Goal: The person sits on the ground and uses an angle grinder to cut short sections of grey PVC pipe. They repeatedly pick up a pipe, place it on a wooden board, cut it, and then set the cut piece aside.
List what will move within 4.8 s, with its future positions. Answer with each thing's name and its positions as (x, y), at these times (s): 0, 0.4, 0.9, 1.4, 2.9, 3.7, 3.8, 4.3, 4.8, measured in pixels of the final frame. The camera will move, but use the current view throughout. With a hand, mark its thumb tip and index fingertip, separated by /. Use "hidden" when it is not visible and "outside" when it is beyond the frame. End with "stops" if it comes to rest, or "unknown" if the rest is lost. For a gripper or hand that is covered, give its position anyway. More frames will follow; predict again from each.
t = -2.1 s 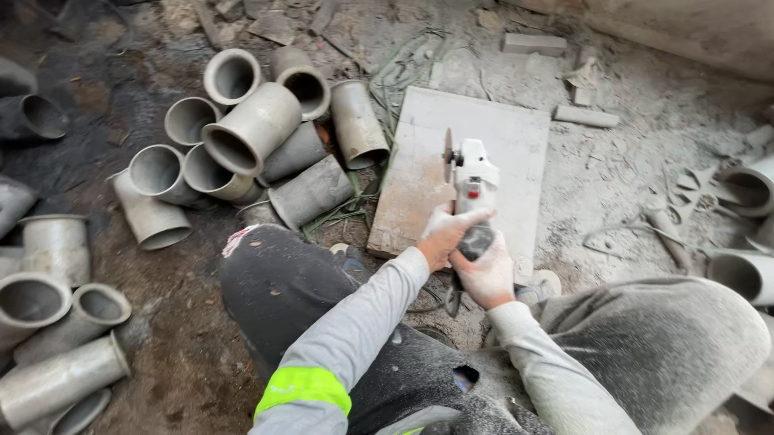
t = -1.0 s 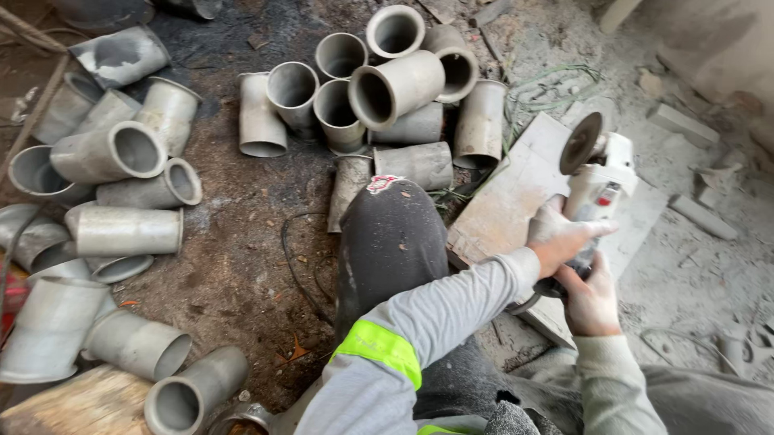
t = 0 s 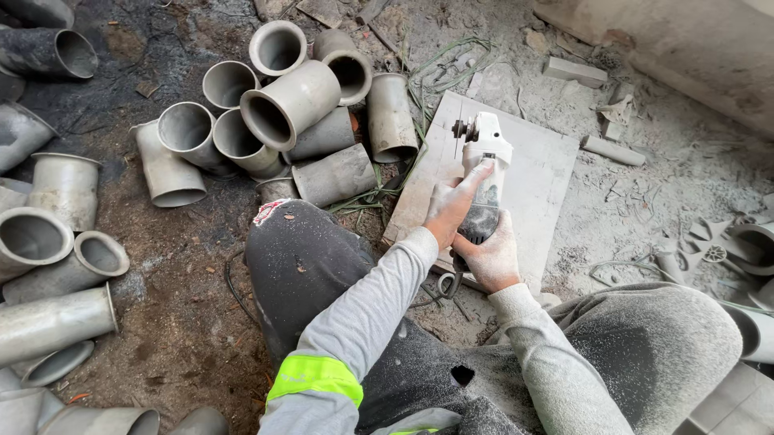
white angle grinder: (483, 176) (484, 180) (496, 173) (501, 179) (551, 180) (521, 154) stops
grey flanged pipe section: (290, 104) (290, 104) (290, 104) (290, 104) (476, 189) (476, 182) stops
left hand: (486, 166)/(490, 180) (487, 168)/(491, 184) (501, 198)/(500, 194) (506, 212)/(497, 212) (452, 214)/(448, 197) (458, 210)/(446, 191) stops
right hand: (451, 235)/(477, 216) (450, 236)/(483, 220) (468, 232)/(493, 212) (472, 235)/(489, 216) (520, 229)/(540, 209) (502, 197)/(516, 182) stops

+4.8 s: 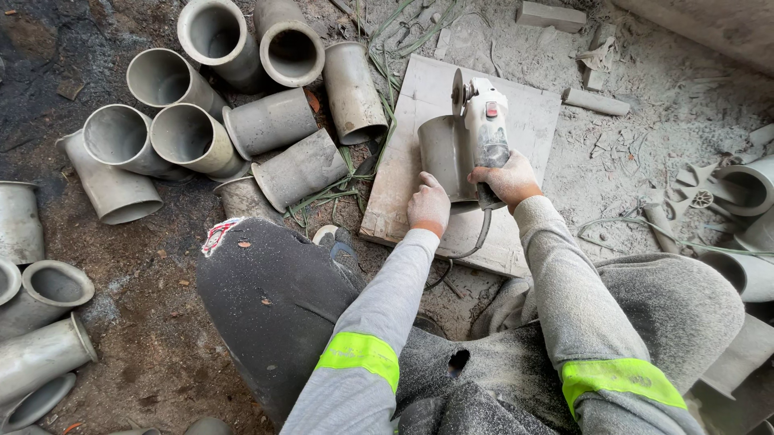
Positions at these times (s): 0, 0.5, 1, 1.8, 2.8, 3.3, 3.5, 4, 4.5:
white angle grinder: (487, 132) (488, 134) (489, 142) (490, 153) (493, 166) (493, 175) (494, 179) (495, 187) (497, 197)
right hand: (471, 178)/(487, 161) (473, 182)/(485, 165) (474, 189)/(487, 173) (477, 200)/(491, 182) (479, 214)/(496, 197) (479, 223)/(497, 205) (480, 227)/(499, 209) (480, 236)/(500, 218) (483, 247)/(501, 227)

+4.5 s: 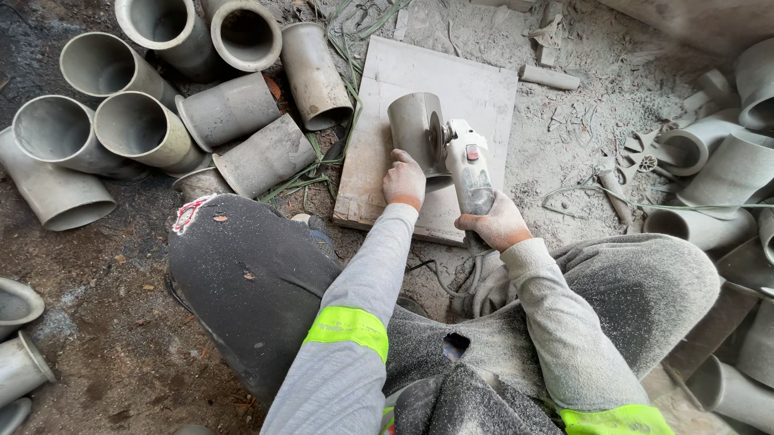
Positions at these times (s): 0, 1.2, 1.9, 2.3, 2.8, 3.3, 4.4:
white angle grinder: (469, 174) (474, 195) (494, 179) (491, 168) (479, 159) (479, 159) (462, 107)
grey flanged pipe section: (417, 137) (419, 137) (386, 77) hidden hidden hidden hidden
grey flanged pipe section: (265, 156) (265, 156) (265, 156) (265, 156) (272, 155) (329, 144) (419, 144)
left hand: (408, 165)/(390, 152) (407, 164)/(391, 151) (378, 55)/(373, 34) (374, 18)/outside (228, 171)/(223, 153) (310, 139)/(315, 136) (405, 172)/(389, 141)
right hand: (459, 224)/(475, 204) (467, 246)/(483, 221) (479, 216)/(483, 211) (478, 208)/(483, 200) (469, 204)/(474, 194) (467, 202)/(473, 192) (454, 150)/(461, 140)

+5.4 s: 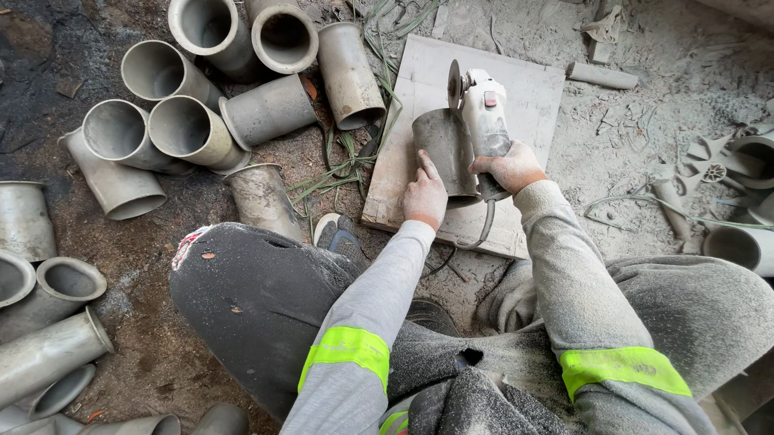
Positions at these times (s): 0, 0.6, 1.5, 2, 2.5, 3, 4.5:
white angle grinder: (485, 124) (487, 134) (488, 151) (489, 162) (490, 175) (492, 185) (494, 207)
right hand: (474, 170)/(488, 157) (476, 179)/(488, 166) (477, 198)/(487, 187) (477, 209)/(487, 198) (478, 222)/(492, 207) (480, 235)/(496, 219) (484, 264)/(502, 236)

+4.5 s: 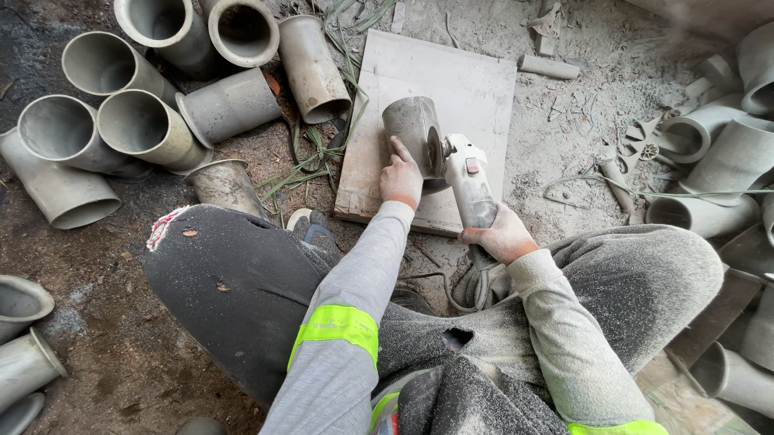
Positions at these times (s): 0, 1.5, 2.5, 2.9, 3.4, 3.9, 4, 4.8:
white angle grinder: (468, 185) (483, 175) (486, 156) (497, 160) (495, 162) (489, 132) (480, 120) (461, 100)
grey flanged pipe section: (313, 69) (313, 69) (336, 5) (394, 172) (413, 172) (417, 148) stops
left hand: (406, 167)/(389, 135) outside outside (410, 118)/(404, 121) (391, 219)/(374, 170) (400, 185)/(384, 156) stops
right hand: (463, 239)/(477, 212) (471, 213)/(476, 210) (473, 195)/(476, 190) (482, 197)/(484, 191) (481, 197)/(482, 192) (474, 176)/(477, 167) (465, 162)/(469, 155) (452, 143)/(460, 138)

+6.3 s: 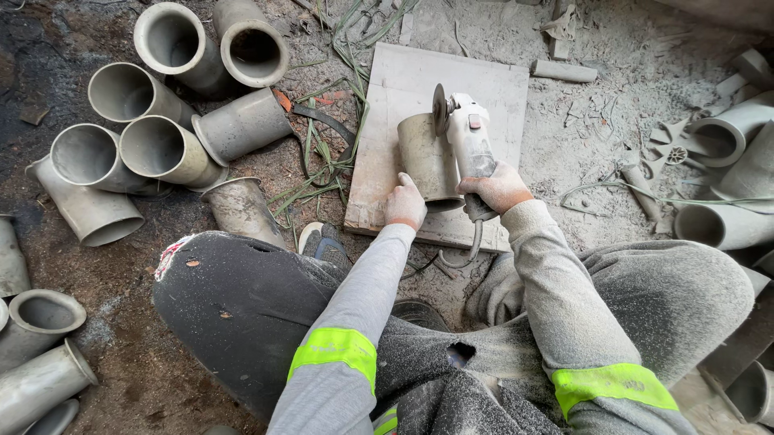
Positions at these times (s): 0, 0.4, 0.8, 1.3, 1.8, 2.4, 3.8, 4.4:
white angle grinder: (470, 145) (471, 154) (472, 161) (473, 172) (474, 181) (476, 194) (485, 210) (490, 197)
grey flanged pipe section: (429, 161) (428, 160) (428, 159) (427, 160) (428, 159) (428, 158) (428, 154) (351, 149)
left hand: (412, 196)/(396, 174) (412, 195)/(397, 174) (412, 195)/(396, 173) (413, 195)/(397, 173) (412, 193)/(397, 173) (413, 192)/(397, 172) (413, 190)/(399, 171) (344, 122)/(335, 114)
right hand: (461, 187)/(471, 180) (462, 198)/(470, 191) (463, 205)/(471, 198) (464, 218)/(473, 210) (465, 229)/(480, 214) (467, 244)/(482, 224) (477, 259)/(486, 239) (478, 234)/(488, 233)

